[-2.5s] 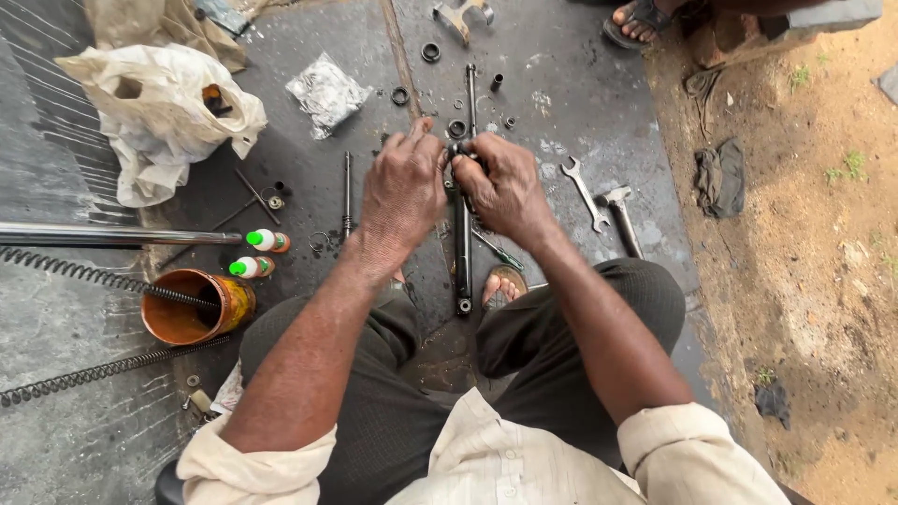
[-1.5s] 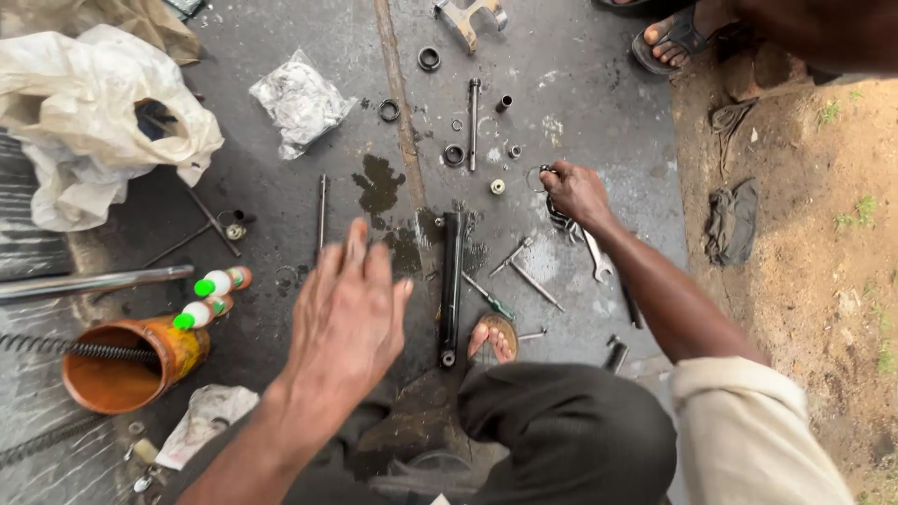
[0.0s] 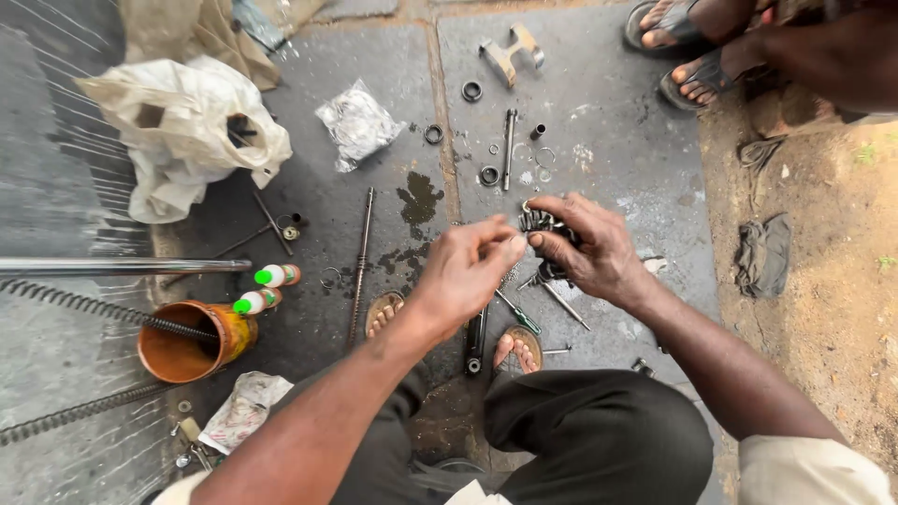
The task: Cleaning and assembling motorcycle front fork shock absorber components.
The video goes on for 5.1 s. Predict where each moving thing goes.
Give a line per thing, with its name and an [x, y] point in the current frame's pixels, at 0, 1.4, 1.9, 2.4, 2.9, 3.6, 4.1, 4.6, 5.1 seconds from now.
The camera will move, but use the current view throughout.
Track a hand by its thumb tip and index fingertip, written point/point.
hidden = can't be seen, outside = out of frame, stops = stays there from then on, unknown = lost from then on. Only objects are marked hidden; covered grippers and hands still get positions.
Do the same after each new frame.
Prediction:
dark striped rag: [550, 236] [583, 314] [553, 342] [523, 351] [549, 358] [613, 354] [557, 348] [529, 380] [544, 378]
small metal bushing: [528, 208] [565, 343] [544, 332] [521, 355] [550, 366] [562, 364] [545, 359] [552, 358] [552, 368]
left hand: [515, 241]/[507, 228] [556, 336]/[550, 327] [524, 327]/[543, 324] [504, 345]/[519, 332] [543, 357]/[544, 345] [564, 355]/[559, 341] [540, 352]/[549, 332] [549, 361]/[554, 326] [546, 363]/[553, 336]
right hand: [533, 237]/[535, 199] [622, 274]/[604, 271] [541, 345]/[538, 322] [522, 341]/[526, 322] [570, 339]/[569, 315] [611, 371]/[632, 350] [577, 341]/[570, 302] [568, 336]/[551, 320] [572, 343]/[549, 334]

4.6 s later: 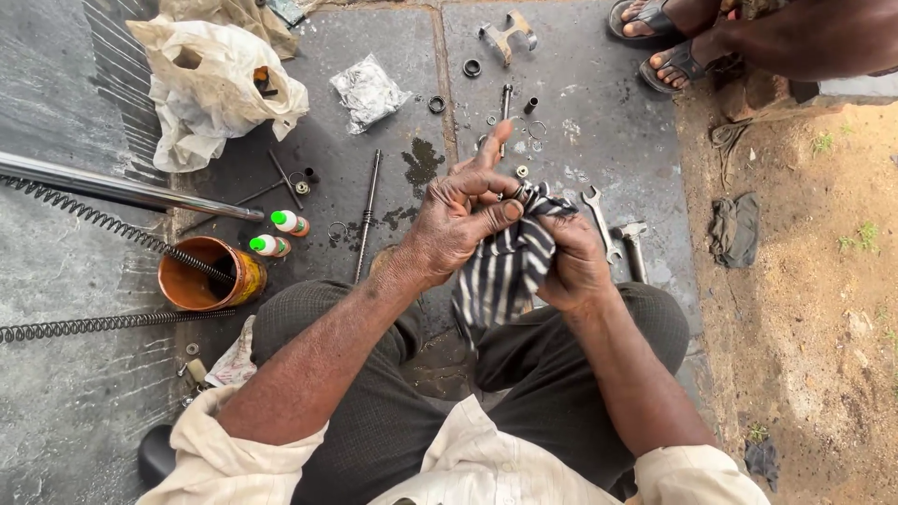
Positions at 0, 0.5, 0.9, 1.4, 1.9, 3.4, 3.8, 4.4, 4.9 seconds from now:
dark striped rag: [508, 260] [520, 256] [524, 226] [538, 208] [524, 217] [479, 239] [478, 238] [488, 228] [461, 212]
small metal bushing: [521, 196] [521, 206] [519, 200] [520, 204] hidden [495, 188] [519, 187] [538, 186] [547, 186]
left hand: [521, 218]/[525, 196] [519, 223]/[525, 203] [509, 214]/[519, 196] [508, 214]/[516, 200] [515, 207]/[528, 177] [482, 221]/[488, 202] [482, 226]/[484, 209] [492, 222]/[489, 202] [449, 211]/[439, 212]
right hand: [538, 217]/[524, 206] [542, 222]/[523, 218] [540, 218]/[540, 191] [560, 195]/[546, 173] [535, 218]/[526, 204] [491, 213]/[496, 191] [516, 196]/[501, 215] [516, 198]/[501, 210] [545, 190]/[552, 185]

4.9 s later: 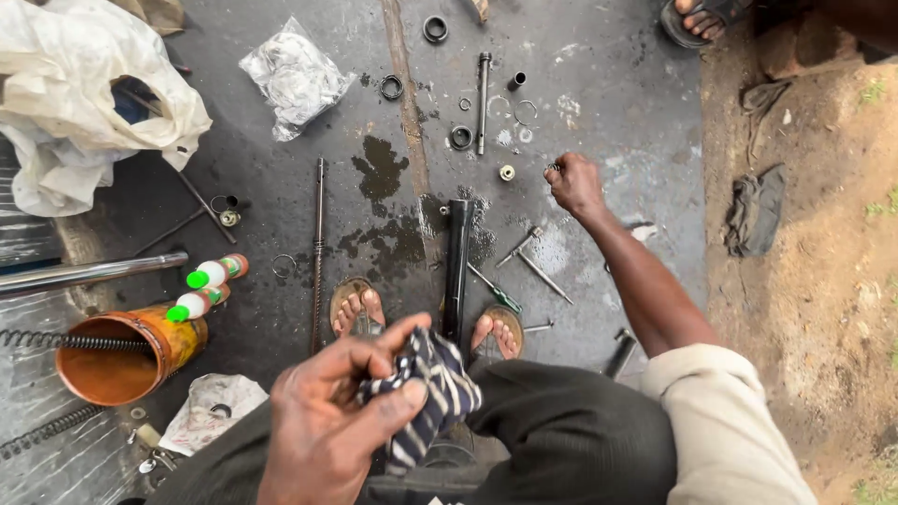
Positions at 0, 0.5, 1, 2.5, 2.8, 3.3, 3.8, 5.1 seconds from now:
dark striped rag: [427, 393] [343, 389] [317, 375] [514, 400] [539, 422] [504, 386] [485, 502] [533, 478]
small metal bushing: [553, 170] [557, 162] [562, 154] stops
black rubber seal ring: [460, 137] [460, 137] [431, 139] outside outside outside outside outside
left hand: [406, 395]/[391, 394] [287, 378]/[323, 352] [274, 396]/[293, 366] [494, 418]/[499, 389] [505, 456]/[520, 428] [502, 469]/[487, 455] outside/[499, 475] outside/[517, 497]
right hand: [549, 171]/[559, 163] [504, 158]/[512, 149] [430, 158]/[433, 138] [540, 396]/[540, 385] [541, 450]/[542, 455] [517, 396]/[539, 389] [513, 466]/[506, 444] [542, 450]/[515, 427]

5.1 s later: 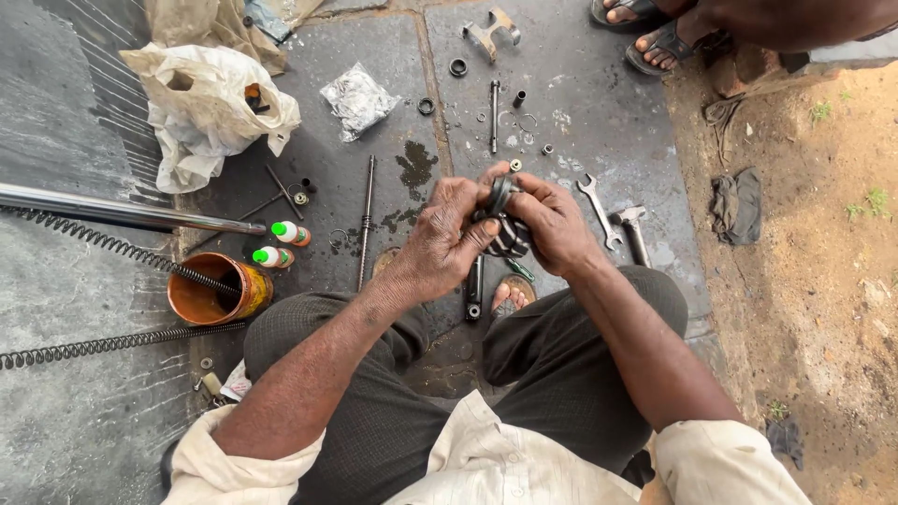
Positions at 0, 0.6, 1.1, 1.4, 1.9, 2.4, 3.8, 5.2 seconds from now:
dark striped rag: [509, 234] [534, 202] [504, 197] [506, 185] [512, 281] [489, 223] [491, 269] [519, 284]
black rubber seal ring: [500, 195] [485, 190] [486, 212] [486, 204] [506, 246] hidden [491, 245] hidden
left hand: [497, 225]/[492, 200] [473, 185]/[479, 194] [486, 238]/[501, 184] [495, 239]/[496, 175] [504, 274]/[520, 223] [477, 218]/[503, 158] [485, 278]/[494, 211] [487, 278]/[515, 230]
right hand: [510, 201]/[495, 197] [546, 185]/[557, 165] [524, 230]/[496, 211] [521, 232]/[491, 207] [530, 234]/[501, 232] [511, 196]/[495, 183] [492, 272]/[488, 247] [539, 240]/[517, 238]

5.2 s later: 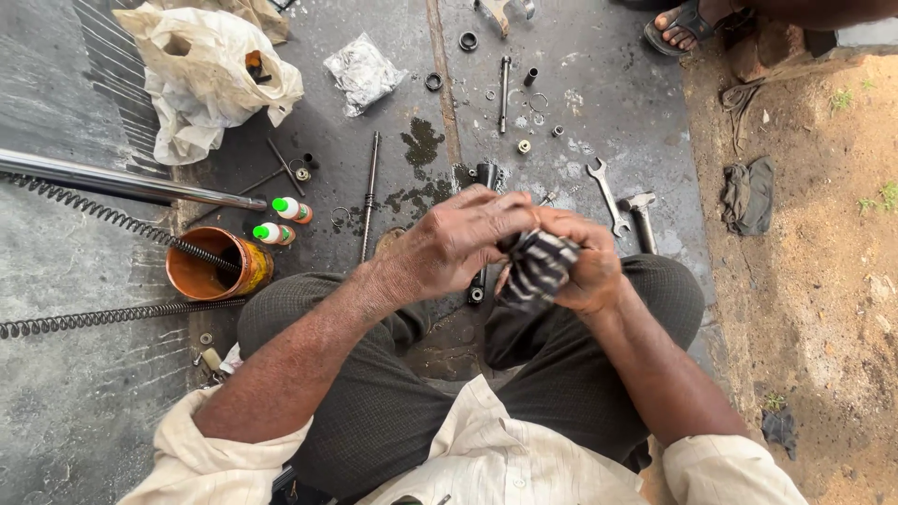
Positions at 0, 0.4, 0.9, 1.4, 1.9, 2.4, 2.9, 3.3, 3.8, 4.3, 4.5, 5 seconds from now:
dark striped rag: [533, 269] [547, 204] [524, 202] [549, 233] [530, 249] [502, 214] [505, 249] [529, 206] [530, 174] [508, 138] [498, 121] [477, 130]
black rubber seal ring: hidden [498, 213] [506, 216] [497, 205] [508, 207] [489, 203] [497, 202] [522, 181] [534, 151] [543, 126] stops
black rubber dust seal: [469, 41] [469, 41] [469, 41] [469, 41] [469, 41] [469, 41] [469, 41] [469, 41] [469, 41] [469, 41] [469, 41] [458, 69]
left hand: [502, 263]/[535, 214] [488, 236]/[514, 195] [508, 247]/[510, 185] [503, 240]/[508, 178] [497, 214]/[499, 192] [498, 212]/[497, 219] [491, 223]/[491, 207] [483, 225]/[462, 184] [450, 247]/[437, 213] [428, 250]/[412, 219] [420, 247]/[410, 230] [415, 243]/[407, 234]
right hand: [556, 225]/[533, 222] [539, 235]/[545, 193] [504, 210]/[509, 205] [532, 227]/[534, 201] [529, 204]/[525, 193] [507, 222]/[494, 186] [495, 201]/[484, 192] [529, 189]/[522, 183] [532, 165]/[537, 163] [550, 126]/[548, 124] [495, 97]/[502, 97] [469, 111]/[468, 108]

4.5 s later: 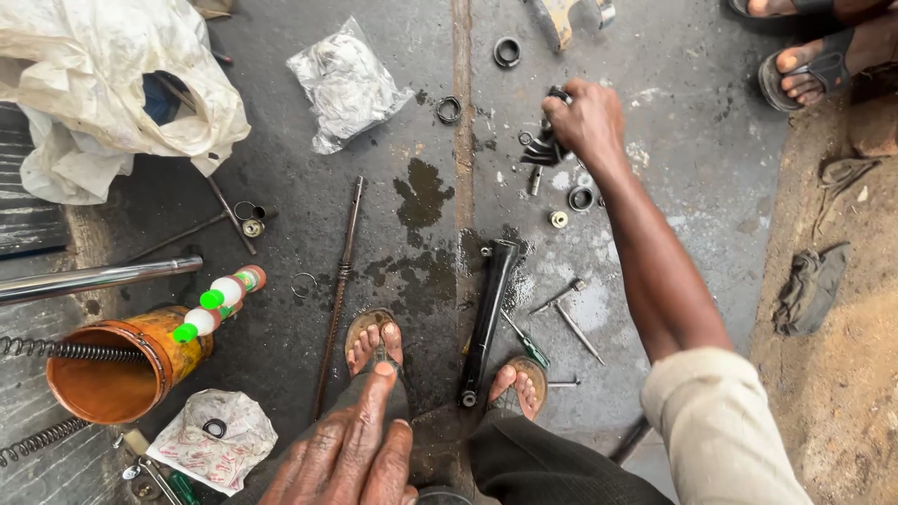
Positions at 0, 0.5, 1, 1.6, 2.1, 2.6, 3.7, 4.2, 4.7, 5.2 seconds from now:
dark striped rag: [547, 137] [513, 131] outside outside outside [610, 451] [622, 464] [618, 472] [632, 455] outside
black rubber dust seal: [507, 52] [505, 82] outside hidden outside outside outside outside outside outside
left hand: [405, 470]/[393, 428] [400, 439]/[389, 423] outside/[526, 409] outside [562, 475]/[562, 440] [566, 487]/[578, 456] [606, 483]/[585, 456] outside outside/[611, 485] [588, 447]/[610, 402]
right hand: [551, 102]/[561, 98] [506, 102]/[506, 94] outside/[535, 481] outside outside [584, 466]/[596, 404] [597, 441]/[657, 494] [626, 456]/[665, 401] [632, 450]/[653, 401] outside/[687, 457]

